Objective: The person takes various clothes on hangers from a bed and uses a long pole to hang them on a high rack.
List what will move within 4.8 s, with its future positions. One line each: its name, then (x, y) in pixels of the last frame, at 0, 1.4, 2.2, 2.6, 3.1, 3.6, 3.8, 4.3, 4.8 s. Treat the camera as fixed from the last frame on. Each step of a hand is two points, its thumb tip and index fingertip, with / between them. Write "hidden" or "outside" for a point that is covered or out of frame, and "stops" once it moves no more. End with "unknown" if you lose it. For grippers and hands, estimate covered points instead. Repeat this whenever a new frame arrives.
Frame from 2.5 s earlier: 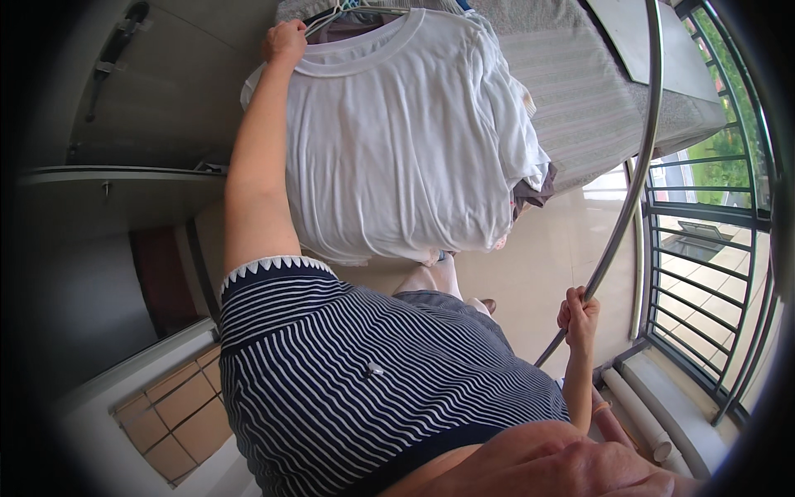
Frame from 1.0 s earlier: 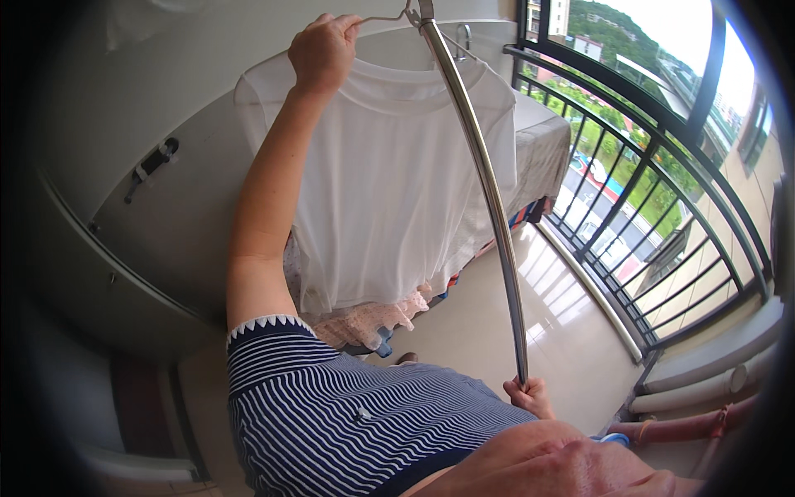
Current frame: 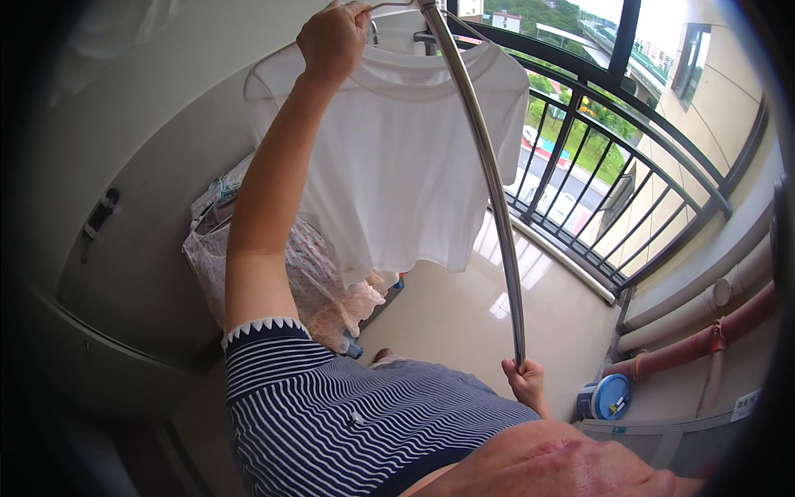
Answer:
long metal clothes pole: (494, 186) (696, 190) hidden hidden hidden hidden hidden hidden hidden
white T-shirt on hanger: (395, 162) (628, 37) hidden hidden hidden hidden hidden hidden hidden
left hand: (366, 13)/(364, 7) (721, 91)/(729, 109) (412, 4)/outside (386, 13)/outside (332, 23)/outside (499, 66)/(498, 54) (513, 93)/(515, 85) (516, 127)/(519, 121) (506, 157)/(511, 153)
right hand: (507, 361)/(513, 376) (509, 377)/(501, 390) (734, 290)/(713, 318) unknown

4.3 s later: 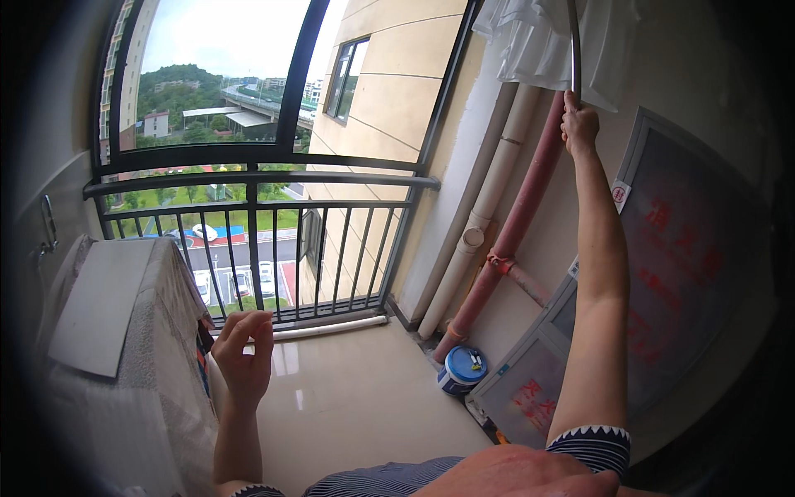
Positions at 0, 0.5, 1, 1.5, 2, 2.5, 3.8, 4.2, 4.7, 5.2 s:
long metal clothes pole: (575, 37) (571, 52) (461, 161) (253, 336) (171, 427) outside hidden outside hidden hidden
left hand: (268, 323)/(267, 315) (268, 348)/(270, 342) (261, 425)/(261, 419) unknown
right hand: (566, 89)/(564, 111) (560, 112)/(558, 130) (445, 230)/(448, 241) (341, 417)/(354, 418) outside outside outside outside outside outside

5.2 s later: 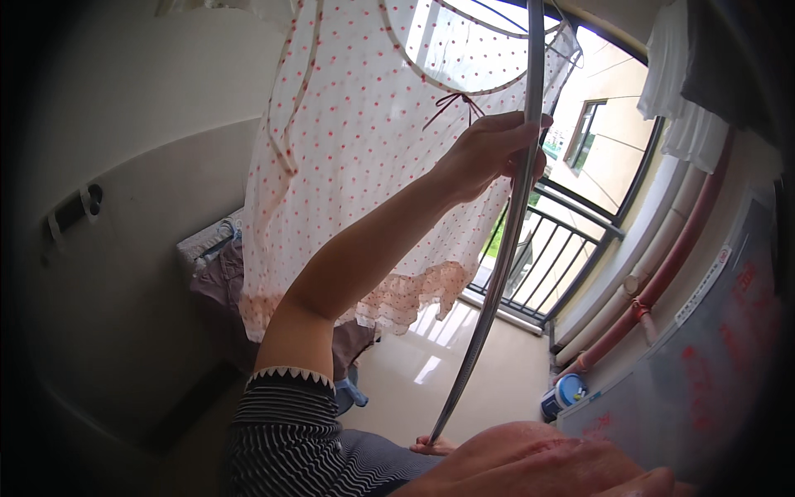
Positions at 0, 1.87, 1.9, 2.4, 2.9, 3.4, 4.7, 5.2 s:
long metal clothes pole: (522, 186) outside outside outside (561, 16) (518, 219) (461, 274) (361, 320)
pink polka-dot top on hanger: (385, 155) hidden hidden outside (418, 23) stops
brown shirt on hanger: (224, 292) (224, 292) (224, 292) (224, 292) (224, 292) (224, 292) (275, 302) (260, 293)
left hand: (533, 122)/(547, 128) (379, 303)/(387, 292) (378, 304)/(386, 293) (366, 315)/(373, 303) (352, 332)/(358, 323) (281, 323)/(284, 317) (221, 242)/(221, 239) (234, 212)/(234, 209)
right hand: (413, 444)/(420, 450) (604, 1)/(599, 30) (602, 3)/(596, 32) (564, 14)/(563, 46) (556, 68)/(551, 101) (475, 317)/(475, 331) (417, 407)/(422, 413) (386, 447)/(393, 455)

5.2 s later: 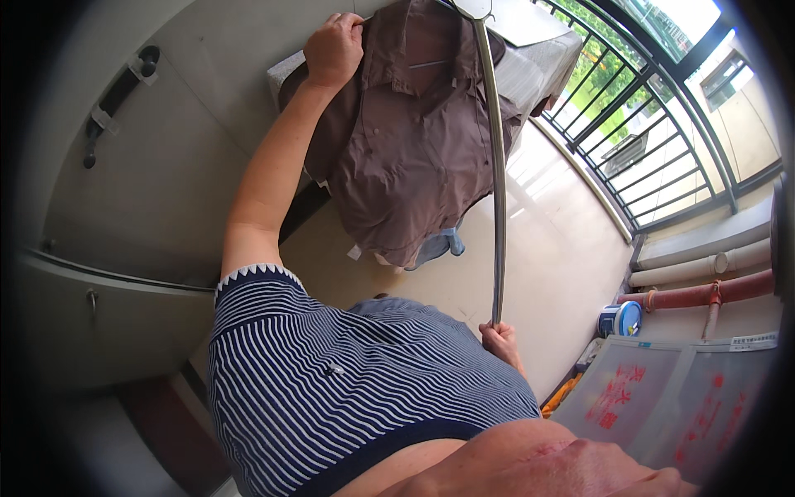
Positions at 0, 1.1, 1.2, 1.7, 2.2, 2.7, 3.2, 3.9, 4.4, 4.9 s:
long metal clothes pole: (499, 174) (569, 158) (608, 171) (691, 232) (719, 201) (738, 138) hidden hidden hidden hidden
brown shirt on hanger: (404, 137) (522, 94) (582, 88) (689, 133) (720, 132) (749, 106) hidden hidden hidden hidden
left hand: (359, 24)/(358, 21) outside outside (663, 237)/(673, 220) (711, 213)/(717, 194) unknown
right hand: (483, 326)/(486, 337) (500, 310)/(500, 317) (521, 307)/(522, 318) (586, 312)/(585, 328) (629, 236)/(629, 244) (594, 223)/(591, 234) unknown

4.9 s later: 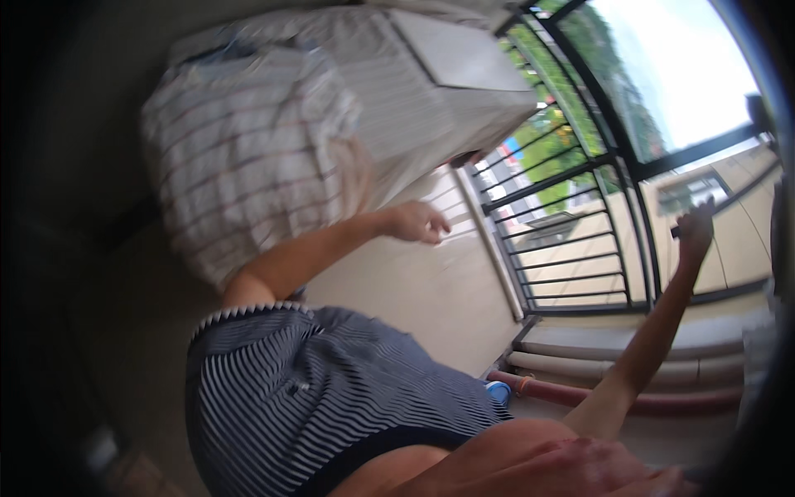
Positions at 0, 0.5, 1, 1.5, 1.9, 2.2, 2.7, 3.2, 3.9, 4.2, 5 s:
long metal clothes pole: (752, 186) (631, 158) (539, 147) (544, 190) (602, 309) (564, 308) (561, 324) (561, 323) (590, 325) (647, 340) (681, 353)
cream striped knit top on hanger: (248, 155) (248, 155) (260, 165) (269, 160) (418, 281) (486, 275) (546, 245) (550, 239) (574, 266) (634, 273) (695, 305)
left hand: (435, 240)/(444, 229) (232, 75)/(234, 71) (199, 56)/(199, 53) (236, 22)/(231, 11) (511, 210)/(512, 202) (552, 170)/(550, 161) (627, 196)/(628, 189) (638, 197)/(637, 191) (670, 239)/(676, 233) (621, 358)/(634, 340) (722, 338)/(718, 354)
right hand: (709, 197)/(702, 212) (570, 230)/(565, 244) (474, 275)/(476, 292) (461, 308)/(461, 319) (492, 368)/(491, 380) (448, 396)/(448, 411) (440, 401)/(437, 418) (454, 385)/(444, 401) (476, 373)/(469, 387) (533, 365)/(520, 377) (436, 345)/(428, 351)

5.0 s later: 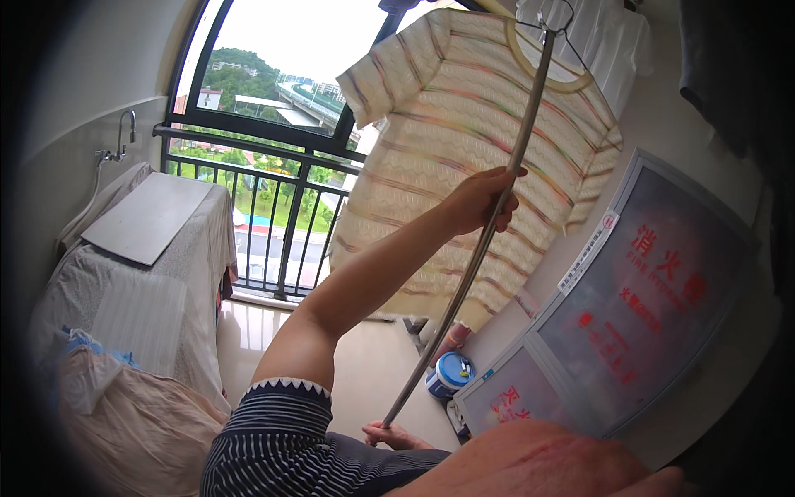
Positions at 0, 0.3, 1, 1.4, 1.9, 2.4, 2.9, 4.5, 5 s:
long metal clothes pole: (494, 217) (515, 187) (540, 43) (540, 9) (521, 13) (512, 12) (503, 20) (390, 328) (387, 306)
cream striped knit top on hanger: (466, 168) (535, 149) (531, 1) outside outside outside outside hidden hidden
left hand: (510, 173)/(523, 179) (513, 222)/(507, 189) (369, 314)/(374, 307) (357, 301)/(357, 295) (351, 306)/(350, 302) (338, 315)/(338, 311) (325, 335)/(325, 332) unknown
right hand: (367, 428)/(370, 437) (421, 370)/(420, 385) (533, 91)/(523, 109) (531, 50)/(522, 66) (506, 63)/(498, 79) (488, 68)/(480, 85) (477, 88)/(469, 106) (396, 368)/(405, 373) (403, 387)/(412, 393)

